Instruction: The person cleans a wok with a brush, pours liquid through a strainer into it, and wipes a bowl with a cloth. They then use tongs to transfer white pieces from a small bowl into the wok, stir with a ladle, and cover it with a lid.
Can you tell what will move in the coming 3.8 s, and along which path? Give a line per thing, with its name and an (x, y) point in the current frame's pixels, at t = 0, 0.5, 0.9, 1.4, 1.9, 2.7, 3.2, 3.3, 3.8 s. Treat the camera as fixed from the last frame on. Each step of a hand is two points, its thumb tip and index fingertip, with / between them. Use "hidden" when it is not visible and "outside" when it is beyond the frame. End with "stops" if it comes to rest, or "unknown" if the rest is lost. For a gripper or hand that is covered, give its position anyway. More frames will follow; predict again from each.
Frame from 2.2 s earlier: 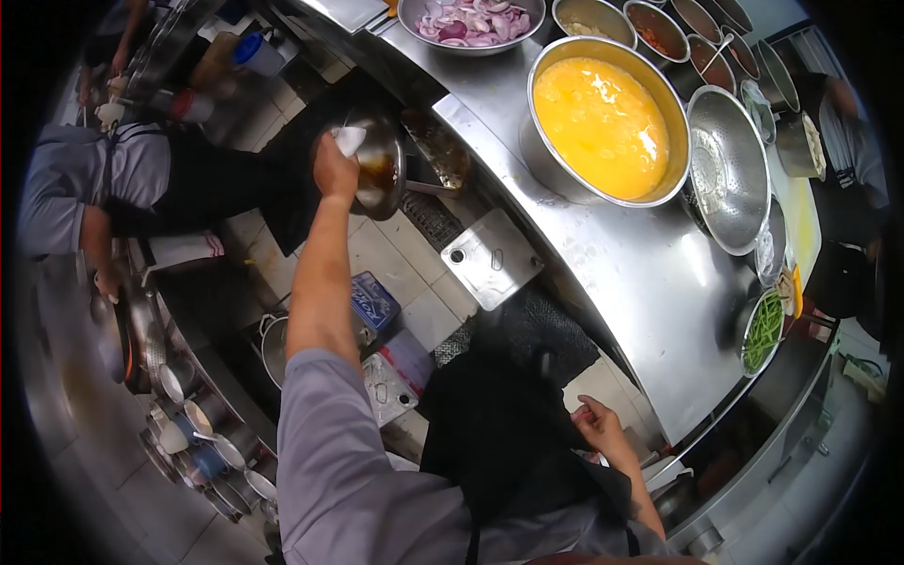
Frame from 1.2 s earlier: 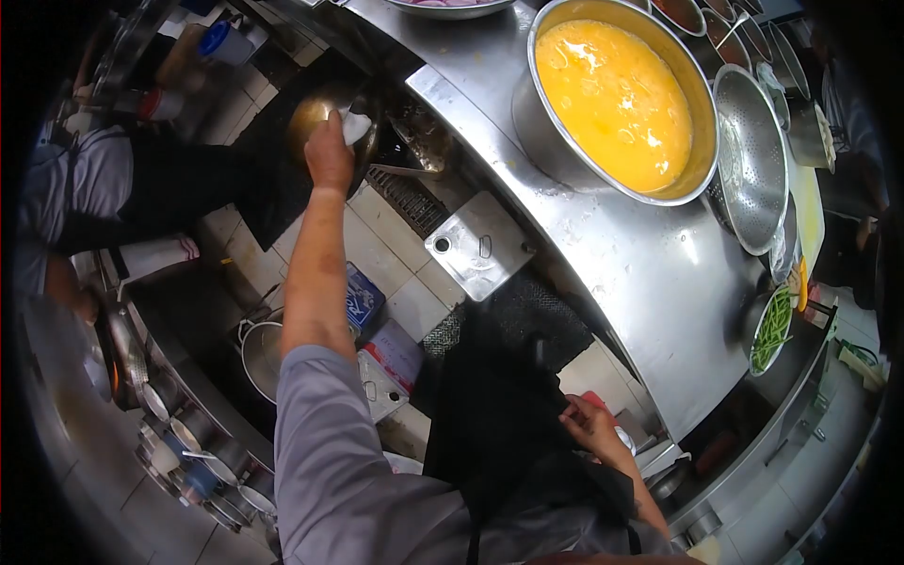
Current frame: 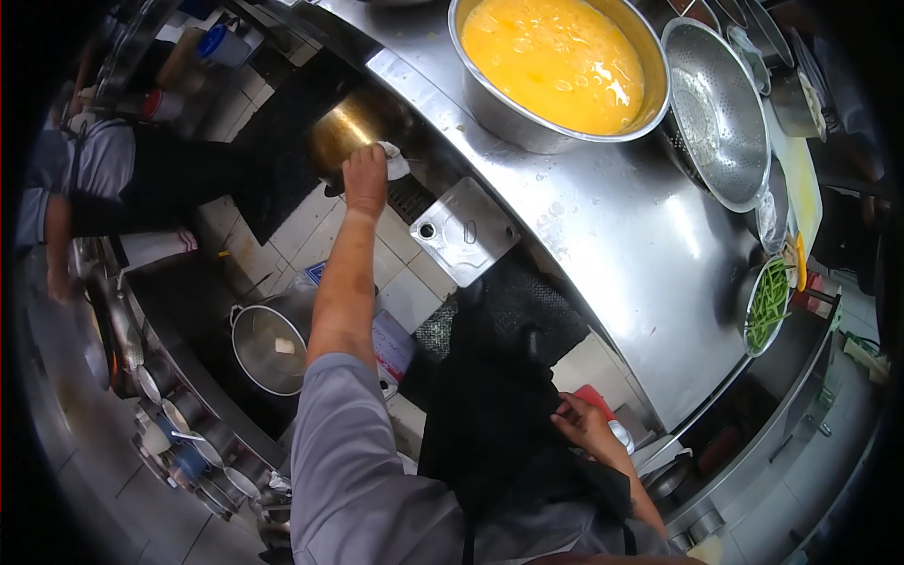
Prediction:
steel mixing bowl: (352, 136) (337, 126) (334, 159) (329, 259) outside outside outside outside outside
small white cloth: (394, 161) (369, 138) (306, 150) (263, 296) outside outside outside outside outside
left hand: (377, 163)/(377, 150) (352, 145)/(354, 135) (312, 164)/(297, 161) (275, 299)/(269, 302) outside outside outside outside outside
right hand: (557, 421)/(562, 398) (555, 419)/(560, 395) (545, 417)/(550, 391) (548, 427)/(547, 394) (565, 476)/(549, 456) (481, 516)/(461, 508) (456, 548)/(438, 542) (446, 556)/(430, 551) outside

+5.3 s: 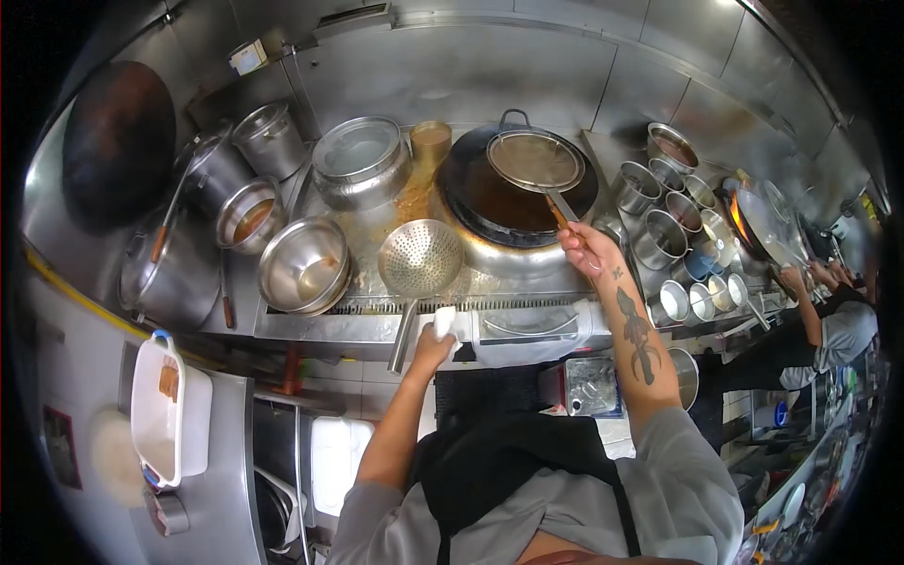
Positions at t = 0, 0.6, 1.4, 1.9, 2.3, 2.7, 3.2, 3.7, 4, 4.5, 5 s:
mesh strainer with wooden handle: (535, 160) (500, 156) (294, 256) stops
long steel ladle: (622, 275) (622, 275) (622, 275) (622, 275) (622, 275) (622, 275) (622, 275) (620, 271) (641, 233) (447, 125) (278, 194)
large white towel: (533, 336) (533, 336) (533, 336) (533, 336) (530, 351) (529, 349) (521, 359) (529, 336) stops
left hand: (449, 337)/(440, 326) (454, 333)/(442, 316) (441, 396)/(439, 377) (485, 381)/(475, 367) (530, 387)/(530, 389) (523, 372)/(533, 381) (500, 402)/(497, 408) (437, 439)/(437, 443) (416, 465)/(414, 469) (393, 448)/(391, 449) (382, 498)/(384, 500)
right hand: (572, 224)/(569, 230) (539, 243)/(534, 244) (330, 331)/(331, 331) (469, 375)/(462, 365) (566, 377)/(557, 388) (526, 385)/(523, 394) (623, 366)/(624, 356) (634, 341)/(635, 341) (640, 344)/(641, 340) (471, 239)/(463, 228) (274, 224)/(276, 225)

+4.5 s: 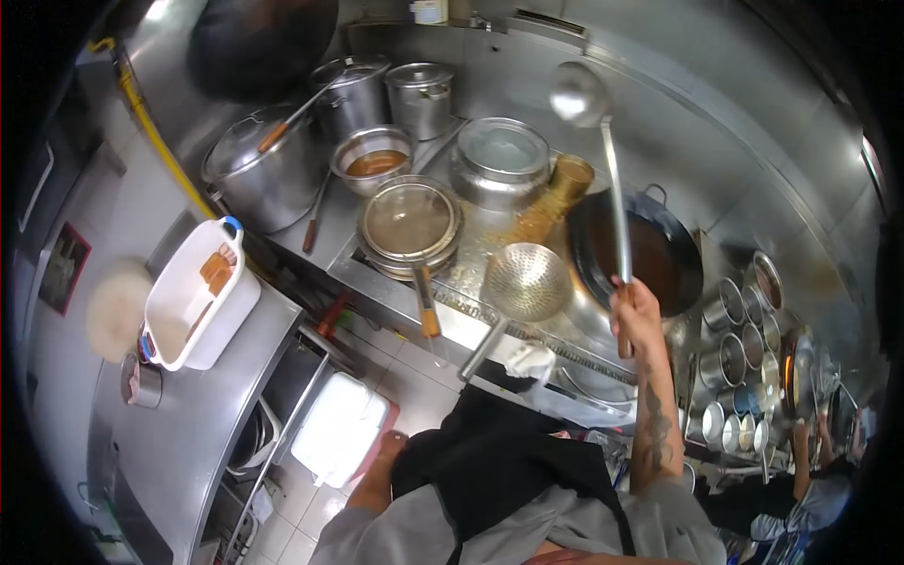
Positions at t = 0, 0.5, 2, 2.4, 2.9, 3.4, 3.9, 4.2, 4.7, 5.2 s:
long steel ladle: (612, 177) (413, 152) (418, 140) (512, 153) (662, 249) (705, 253) (612, 202) (472, 143) (386, 154) (371, 165)
left hand: (406, 438)/(403, 438) (369, 478)/(370, 480) (360, 462)/(359, 459) (368, 452)/(364, 448) (394, 453)/(390, 448) (400, 460)/(395, 455) (380, 446)/(376, 446) (367, 458)/(366, 457) (362, 495)/(362, 497) (364, 493)/(363, 496)
right hand: (615, 300)/(612, 286) (416, 182)/(418, 184) (436, 128)/(419, 136) (547, 153)/(525, 156) (694, 279)/(686, 281) (698, 322)/(698, 320) (642, 240)/(624, 232) (493, 161)/(480, 165) (379, 176)/(381, 178) (377, 153)/(380, 156)

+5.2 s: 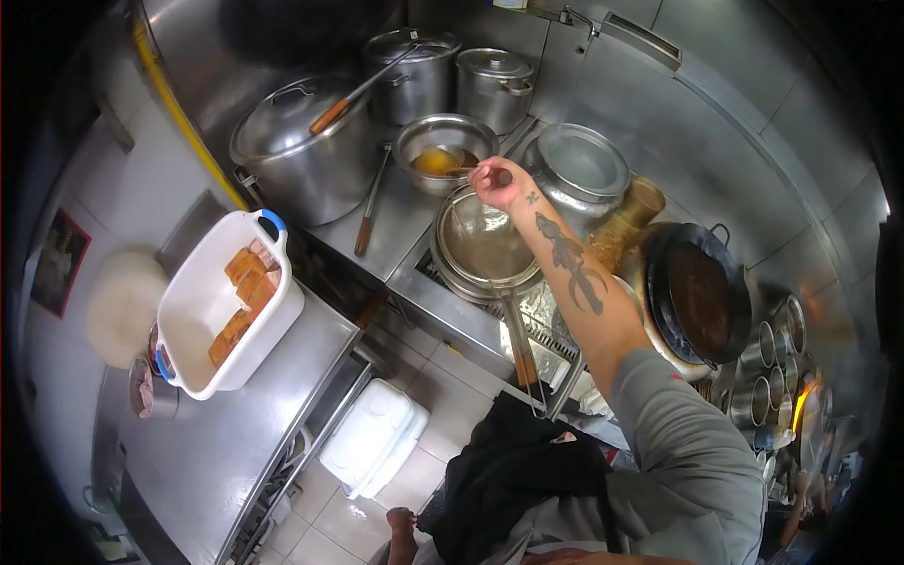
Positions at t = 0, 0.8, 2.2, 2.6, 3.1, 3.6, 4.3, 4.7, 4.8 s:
long steel ladle: (459, 169) (657, 201) (779, 384) (738, 432) (721, 437) (721, 437) (724, 424) (771, 351) (756, 319)
left hand: (409, 513)/(408, 515) (408, 476)/(407, 477) (483, 491)/(483, 489) (478, 489)/(477, 483) (495, 489)/(491, 484) (486, 497)/(484, 496) (485, 489)/(482, 482) (476, 479)/(469, 476) (471, 475)/(464, 474)
right hand: (484, 164)/(486, 167) (713, 239)/(679, 229) (755, 441)/(756, 436) (706, 478)/(711, 475) (715, 467)/(719, 465) (706, 471)/(709, 470) (693, 475)/(697, 470) (726, 438)/(728, 432) (723, 409)/(725, 401)

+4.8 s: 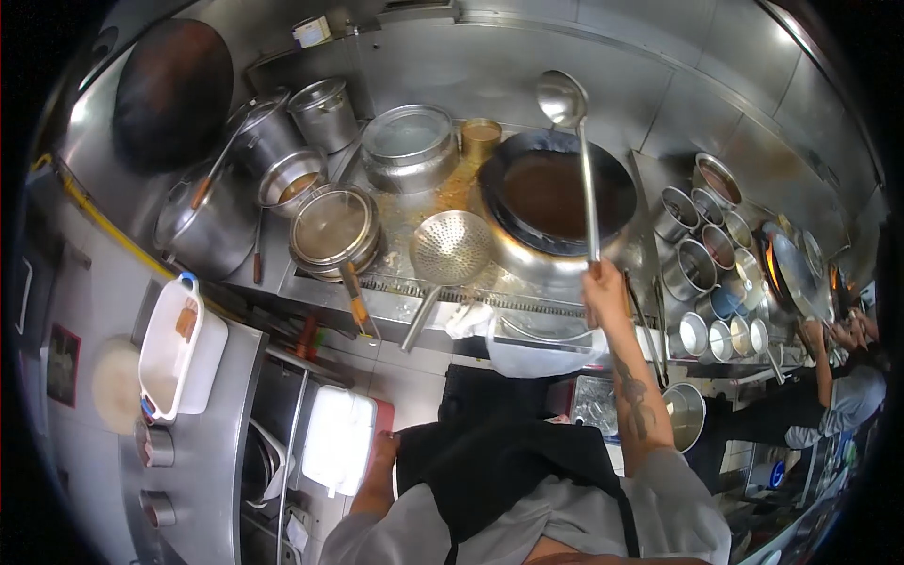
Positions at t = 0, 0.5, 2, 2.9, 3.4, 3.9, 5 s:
long steel ladle: (585, 169) (442, 141) (468, 124) (406, 146) (460, 145) (461, 129) (428, 144)
left hand: (398, 436)/(394, 437) (367, 470)/(369, 472) (357, 453)/(353, 452) (353, 458)/(353, 462) (354, 444)/(354, 448) (356, 442)/(356, 446) (355, 449)/(356, 453)
right hand: (586, 275)/(585, 266) (442, 186)/(444, 189) (456, 158)/(457, 164) (414, 146)/(412, 150) (467, 161)/(464, 164) (462, 169)/(464, 171) (440, 152)/(433, 157)

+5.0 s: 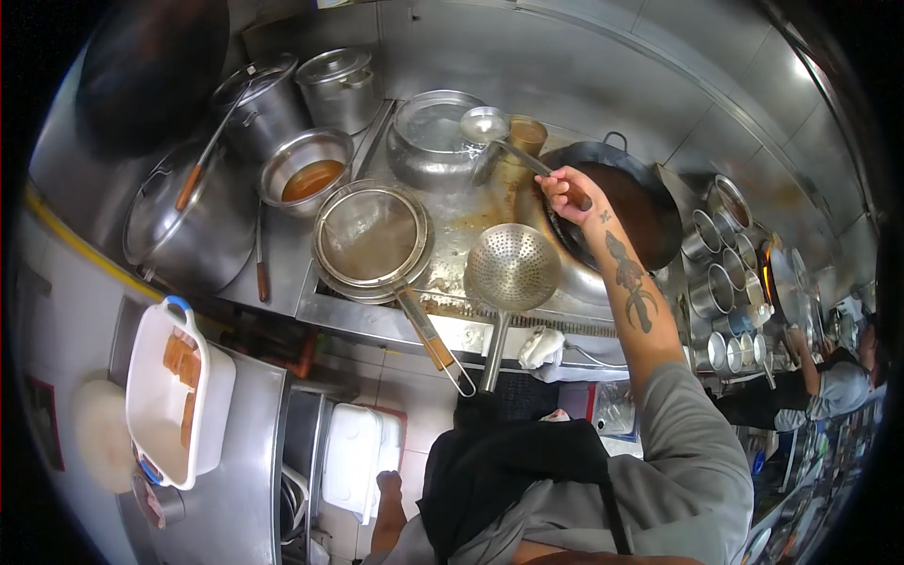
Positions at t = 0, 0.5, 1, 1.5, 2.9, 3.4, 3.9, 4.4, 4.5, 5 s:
long steel ladle: (518, 154) (560, 172) (517, 133) (464, 147) (566, 151) (537, 124) (472, 149) (518, 143) (533, 144) (571, 162)
left hand: (394, 477)/(395, 481) (396, 471)/(396, 473) (400, 479)/(401, 481) (399, 501)/(401, 502) (399, 470)/(397, 472) (400, 477)/(400, 478) (403, 501)/(402, 497) (397, 477)/(396, 478) stops
right hand: (556, 175)/(542, 178) (587, 218)/(589, 220) (532, 181)/(533, 188) (475, 155)/(480, 156) (577, 180)/(578, 184) (542, 175)/(544, 181) (490, 170)/(490, 175) (552, 159)/(537, 163) (566, 164)/(554, 167) (589, 211)/(591, 215)

